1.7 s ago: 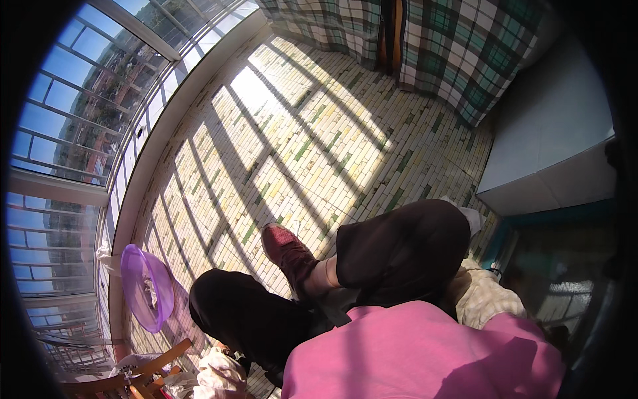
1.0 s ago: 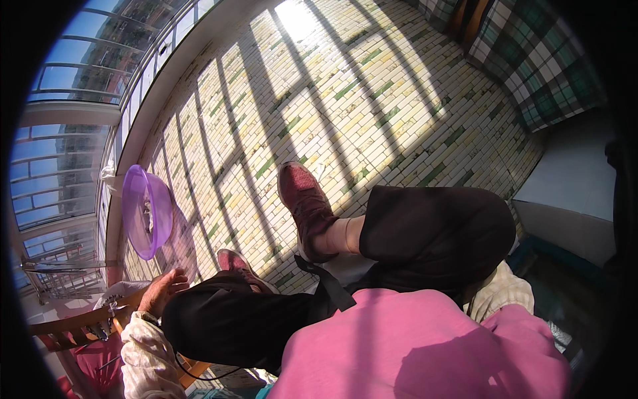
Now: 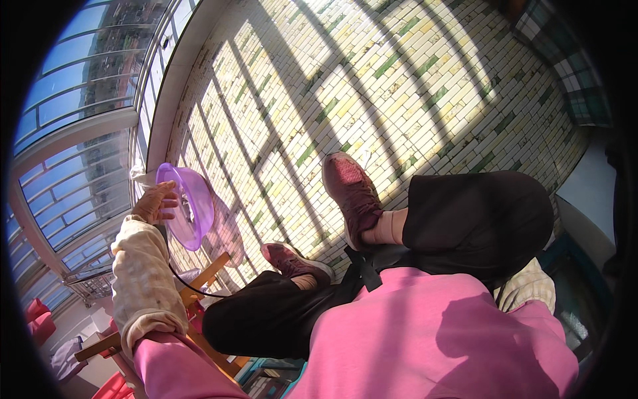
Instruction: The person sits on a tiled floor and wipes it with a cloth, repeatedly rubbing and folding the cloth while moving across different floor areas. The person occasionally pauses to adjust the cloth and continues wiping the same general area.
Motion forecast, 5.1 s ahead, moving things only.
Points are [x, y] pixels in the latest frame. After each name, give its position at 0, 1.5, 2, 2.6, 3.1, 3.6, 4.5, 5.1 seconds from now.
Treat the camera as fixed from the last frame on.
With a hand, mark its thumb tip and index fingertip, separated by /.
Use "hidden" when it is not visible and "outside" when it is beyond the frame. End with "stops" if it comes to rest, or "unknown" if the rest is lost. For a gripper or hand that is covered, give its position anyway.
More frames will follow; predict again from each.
white cloth: hidden [518, 232] [504, 233] [417, 46] [517, 190] [513, 195] [512, 115] [136, 166]
left hand: [171, 180]/[172, 186] [121, 169]/[124, 173] [178, 116]/[181, 120] [141, 147]/[155, 140] [152, 254]/[161, 258] [107, 270]/[123, 275] [184, 169]/[209, 164] [183, 199]/[209, 183]
right hand: [398, 184]/[408, 180] [515, 218]/[528, 226] [506, 220]/[519, 229] [434, 74]/[438, 74] [488, 177]/[503, 184] [485, 176]/[504, 188] [508, 113]/[513, 112] [95, 139]/[101, 152]

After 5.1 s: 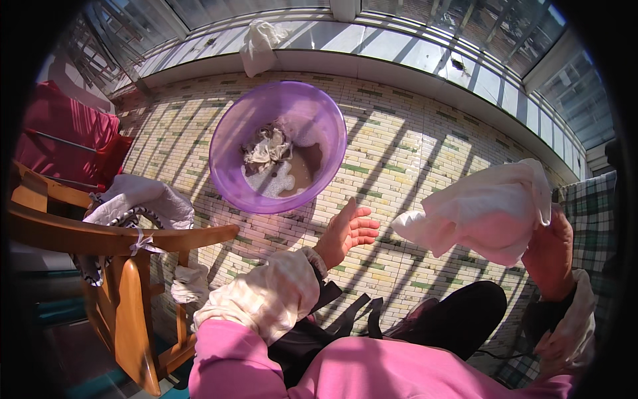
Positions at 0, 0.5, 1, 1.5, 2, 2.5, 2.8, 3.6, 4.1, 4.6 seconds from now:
white cloth: [483, 212] [335, 212] [333, 218] [365, 189] [381, 196] [370, 203] [379, 194] [295, 270] [306, 274] [230, 300]
left hand: [352, 196]/[368, 213] [345, 223]/[341, 189] [334, 205]/[337, 187] [345, 180]/[369, 182] [370, 181]/[370, 178] [355, 189]/[364, 165] [183, 258]/[197, 230] [285, 269]/[291, 255] [310, 301]/[304, 249] [216, 285]/[222, 273]
right hand: [555, 212]/[540, 207] [393, 218]/[379, 201] [388, 214]/[372, 216] [384, 225]/[371, 203] [420, 178]/[411, 189] [401, 201]/[386, 183] [410, 187]/[398, 182] [341, 273]/[327, 270] [331, 274]/[315, 270] [361, 225]/[346, 244]

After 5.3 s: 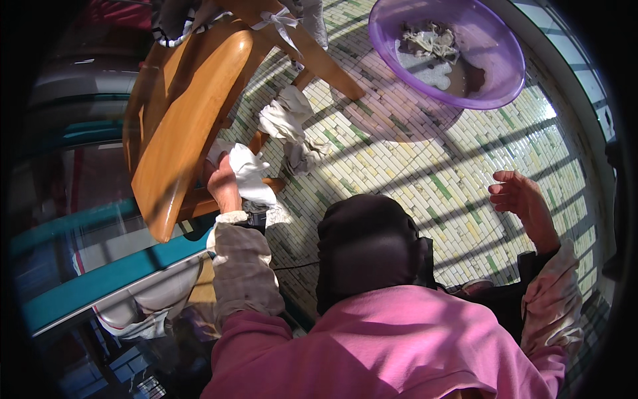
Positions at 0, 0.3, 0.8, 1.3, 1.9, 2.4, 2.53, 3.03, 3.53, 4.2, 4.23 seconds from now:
white cloth: [247, 175] [258, 173] [258, 166] [258, 166] [258, 166] [258, 166] [258, 166] [258, 166] hidden hidden hidden
grey-beige rag: [304, 154] [304, 154] [304, 154] [367, 131] [522, 153] [502, 130] [495, 133] [529, 174] [581, 254] [535, 275] [535, 276]
left hand: [221, 150]/[222, 156] [232, 145]/[217, 151] [308, 172]/[305, 141] [351, 145]/[361, 140] [478, 130]/[493, 152] [438, 84]/[456, 95] [439, 82]/[461, 89] [495, 125]/[505, 150] [468, 112]/[470, 129] [431, 84]/[430, 95] [429, 81]/[428, 92]
right hand: [519, 171]/[499, 178] [519, 175]/[501, 180] [522, 179]/[505, 186] [508, 182]/[493, 188] [516, 172]/[505, 170] [522, 184]/[511, 177] [512, 185]/[503, 173] [546, 168]/[504, 152] [587, 240]/[583, 238] [521, 276]/[531, 277] [517, 271]/[529, 272]

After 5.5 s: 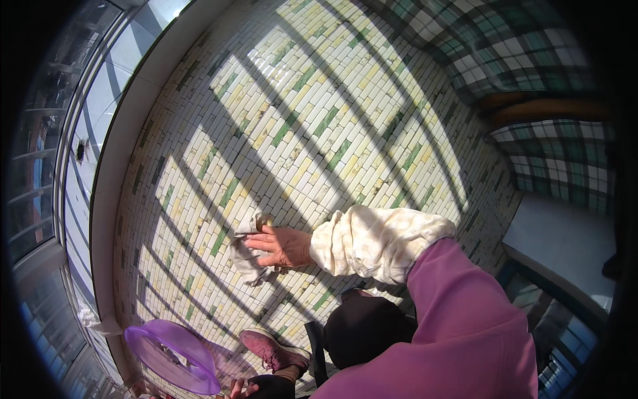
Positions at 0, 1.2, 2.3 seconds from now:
grey-beige rag: [254, 249] [415, 139] [480, 174]
left hand: [257, 331]/[262, 325] [260, 230]/[241, 196] [279, 231]/[244, 183]
right hand: [273, 255]/[261, 255] [414, 165]/[412, 147] [458, 187]/[462, 174]

